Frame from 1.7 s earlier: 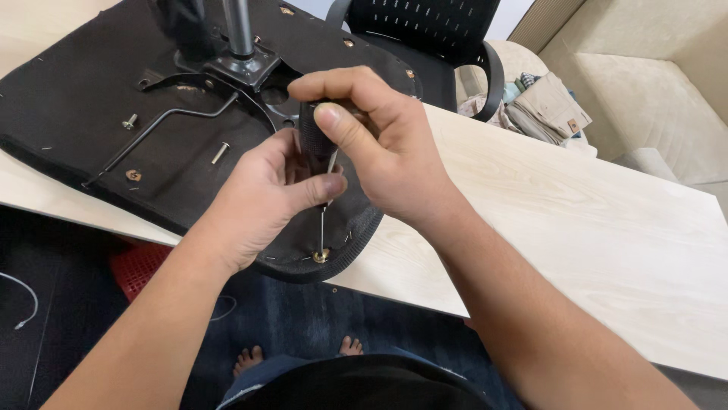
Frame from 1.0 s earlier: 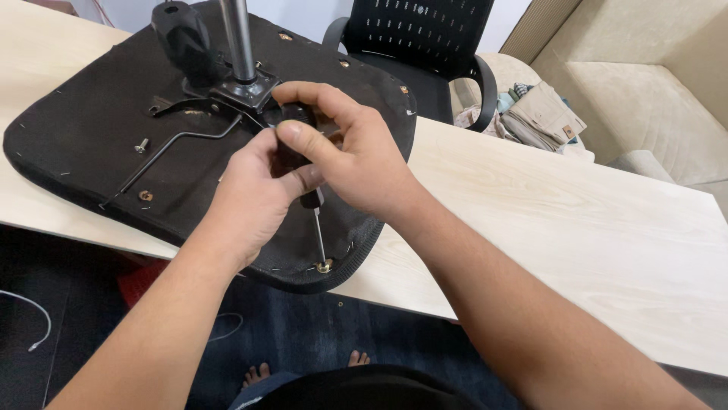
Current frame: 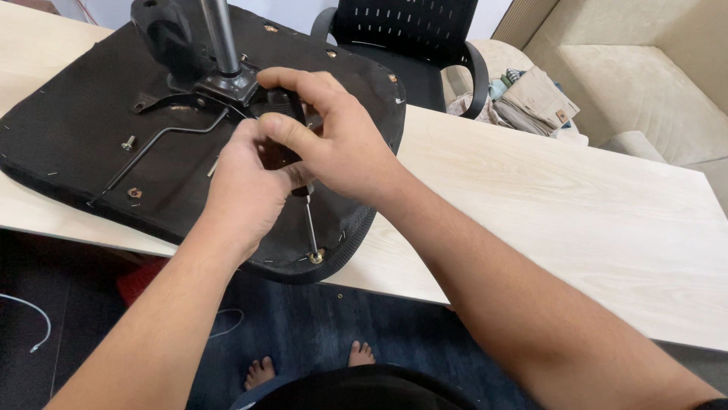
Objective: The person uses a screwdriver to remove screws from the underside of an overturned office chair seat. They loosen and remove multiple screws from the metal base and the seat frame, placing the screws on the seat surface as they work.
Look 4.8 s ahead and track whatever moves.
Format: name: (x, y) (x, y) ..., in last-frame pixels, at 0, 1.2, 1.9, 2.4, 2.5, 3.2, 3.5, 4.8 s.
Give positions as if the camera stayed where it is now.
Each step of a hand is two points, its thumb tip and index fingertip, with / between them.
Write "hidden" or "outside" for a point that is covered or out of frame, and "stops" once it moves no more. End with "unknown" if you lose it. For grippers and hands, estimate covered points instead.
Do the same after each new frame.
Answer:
black-handled screwdriver: (297, 171) (314, 151) (309, 168) (299, 174) (296, 177) (294, 185) (294, 190) (282, 182)
left hand: (314, 161)/(300, 134) (306, 236)/(304, 203) (309, 255)/(308, 240) (312, 256)/(309, 246) (312, 256)/(309, 248) (305, 257)/(311, 246) (309, 258)/(312, 248) (320, 255)/(313, 250)
right hand: (274, 126)/(266, 81) (309, 85)/(303, 48) (306, 118)/(303, 83) (295, 126)/(282, 97) (290, 128)/(276, 98) (295, 141)/(269, 119) (277, 145)/(256, 123) (251, 110)/(231, 103)

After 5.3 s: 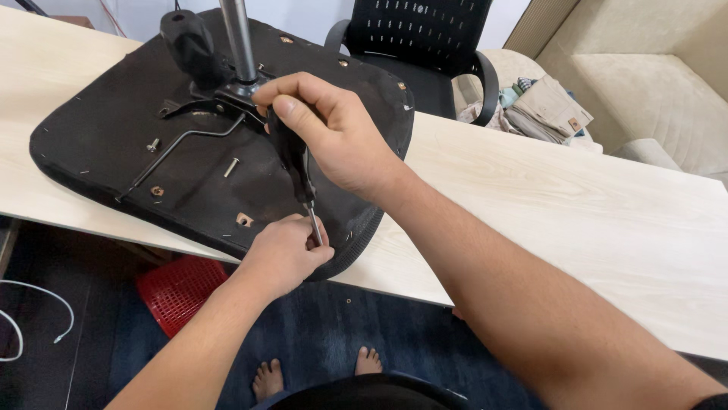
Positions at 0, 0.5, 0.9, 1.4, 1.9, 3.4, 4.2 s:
black-handled screwdriver: (299, 177) (304, 180) (298, 185) (311, 185) (317, 181) (324, 179) (325, 176)
left hand: (328, 253)/(319, 250) (311, 214)/(313, 193) (320, 219)/(315, 192) (336, 201)/(324, 175) (351, 201)/(326, 182) (351, 194)/(326, 177) (350, 192)/(329, 172)
right hand: (274, 102)/(255, 97) (287, 118)/(270, 96) (276, 121)/(264, 112) (282, 138)/(280, 126) (290, 136)/(287, 110) (311, 137)/(301, 109) (304, 136)/(308, 98)

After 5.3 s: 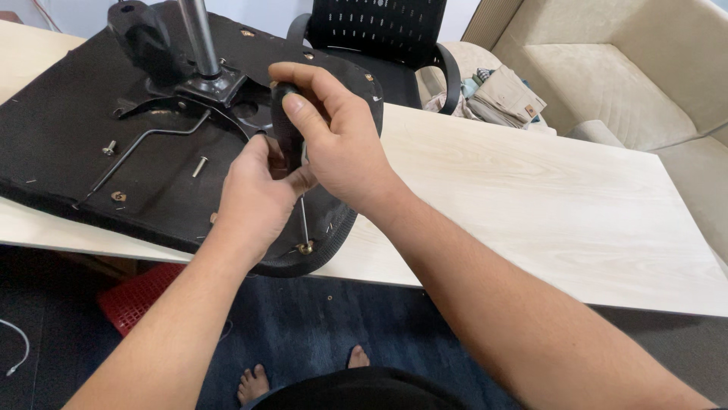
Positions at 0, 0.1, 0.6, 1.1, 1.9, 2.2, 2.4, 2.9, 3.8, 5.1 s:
black-handled screwdriver: (293, 159) (294, 158) (292, 166) (296, 170) (298, 179) (305, 164) (326, 145) (355, 176) hidden hidden
left hand: (321, 165)/(303, 156) (315, 159)/(308, 150) (311, 161)/(304, 146) (313, 161)/(306, 144) (319, 171)/(288, 153) (307, 182)/(296, 152) (296, 224)/(301, 196) (307, 243)/(310, 242) (301, 278)/(296, 244) (295, 269)/(299, 232)
right hand: (287, 99)/(272, 71) (289, 99)/(273, 68) (275, 113)/(264, 78) (272, 109)/(256, 78) (268, 118)/(264, 96) (291, 100)/(282, 79) (327, 74)/(318, 52) (380, 98)/(368, 88) (301, 258)/(322, 250) (307, 254)/(300, 240)

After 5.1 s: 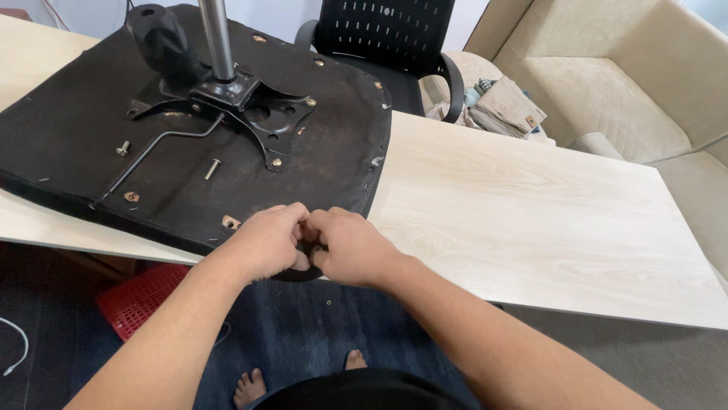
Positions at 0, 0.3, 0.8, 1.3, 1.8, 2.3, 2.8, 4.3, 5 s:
right hand: (317, 254)/(310, 240) (323, 250)/(306, 244) (319, 251)/(308, 241) (318, 253)/(311, 244) (314, 258)/(316, 236) (313, 263)/(327, 247) (317, 257)/(322, 249) (324, 251)/(312, 243) (331, 247)/(322, 233)

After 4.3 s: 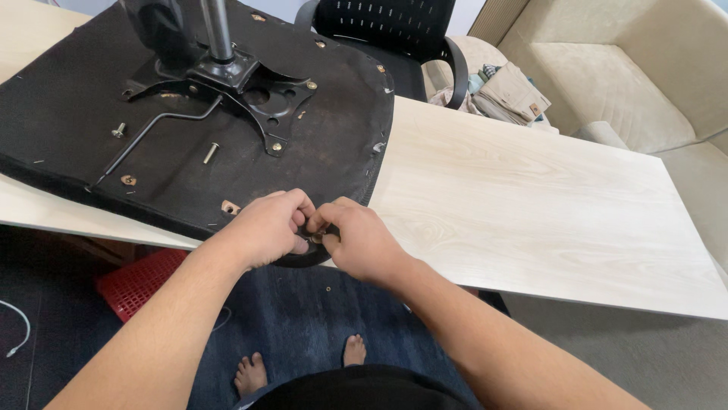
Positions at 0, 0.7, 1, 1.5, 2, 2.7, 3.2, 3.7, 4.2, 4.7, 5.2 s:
black-handled screwdriver: hidden hidden (385, 284) (370, 277) (367, 278) (359, 280) (389, 249) (392, 257) (365, 304) (321, 347) (412, 217)
black office chair seat with metal base: (207, 113) (207, 113) (207, 113) (207, 113) (207, 113) (207, 113) (207, 113) (208, 115) (193, 117) (187, 116) (186, 113)
brass screw with washer: (315, 238) (322, 234) (325, 224) (325, 217) (319, 221) (285, 194) (204, 142) stops
left hand: (306, 253)/(312, 221) (311, 245)/(311, 220) (321, 232)/(315, 224) (318, 221)/(319, 219) (318, 222)/(321, 216) (293, 200)/(285, 190) (214, 203)/(156, 177) (214, 202)/(114, 202) (171, 206)/(81, 186) (119, 179)/(89, 147) (145, 190)/(61, 182)
right hand: (325, 238)/(313, 230) (331, 235)/(323, 221) (328, 234)/(326, 219) (320, 226)/(321, 215) (317, 232)/(322, 226) (311, 206)/(305, 205) (347, 184)/(365, 172) (345, 186)/(355, 205) (317, 215)/(329, 237) (267, 250)/(289, 266) (376, 148)/(401, 143)

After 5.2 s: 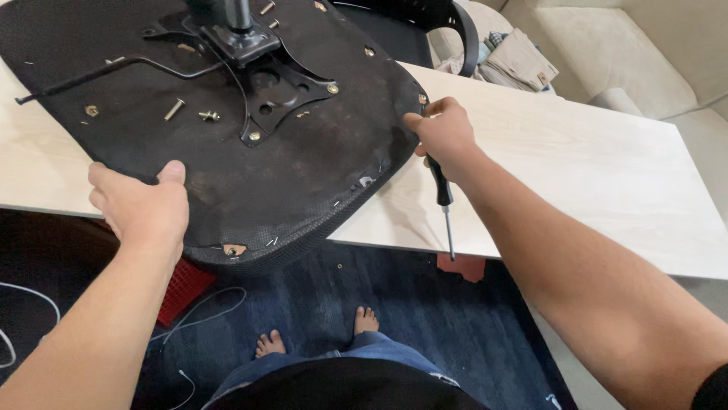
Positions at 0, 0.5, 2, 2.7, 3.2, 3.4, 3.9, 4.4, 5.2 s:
black-handled screwdriver: (442, 188) (455, 182) (415, 194) (254, 124) (240, 118) (230, 118) (227, 108) (215, 113) (218, 130)
black office chair seat with metal base: (222, 91) (230, 100) (237, 133) stops
left hand: (180, 174)/(94, 171) (176, 178)/(101, 170) (220, 177)/(201, 143) (227, 173)/(232, 164) (242, 176)/(239, 171) (246, 176)/(242, 171) (245, 175)/(241, 170) (246, 174)/(239, 170) (241, 175)/(234, 171)
right hand: (406, 120)/(428, 115) (415, 120)/(423, 120) (383, 102)/(388, 100) (252, 3)/(255, 8) outside/(220, 4) outside/(199, 4) (169, 41)/(212, 25) (207, 98)/(189, 66) (183, 107)/(173, 61)

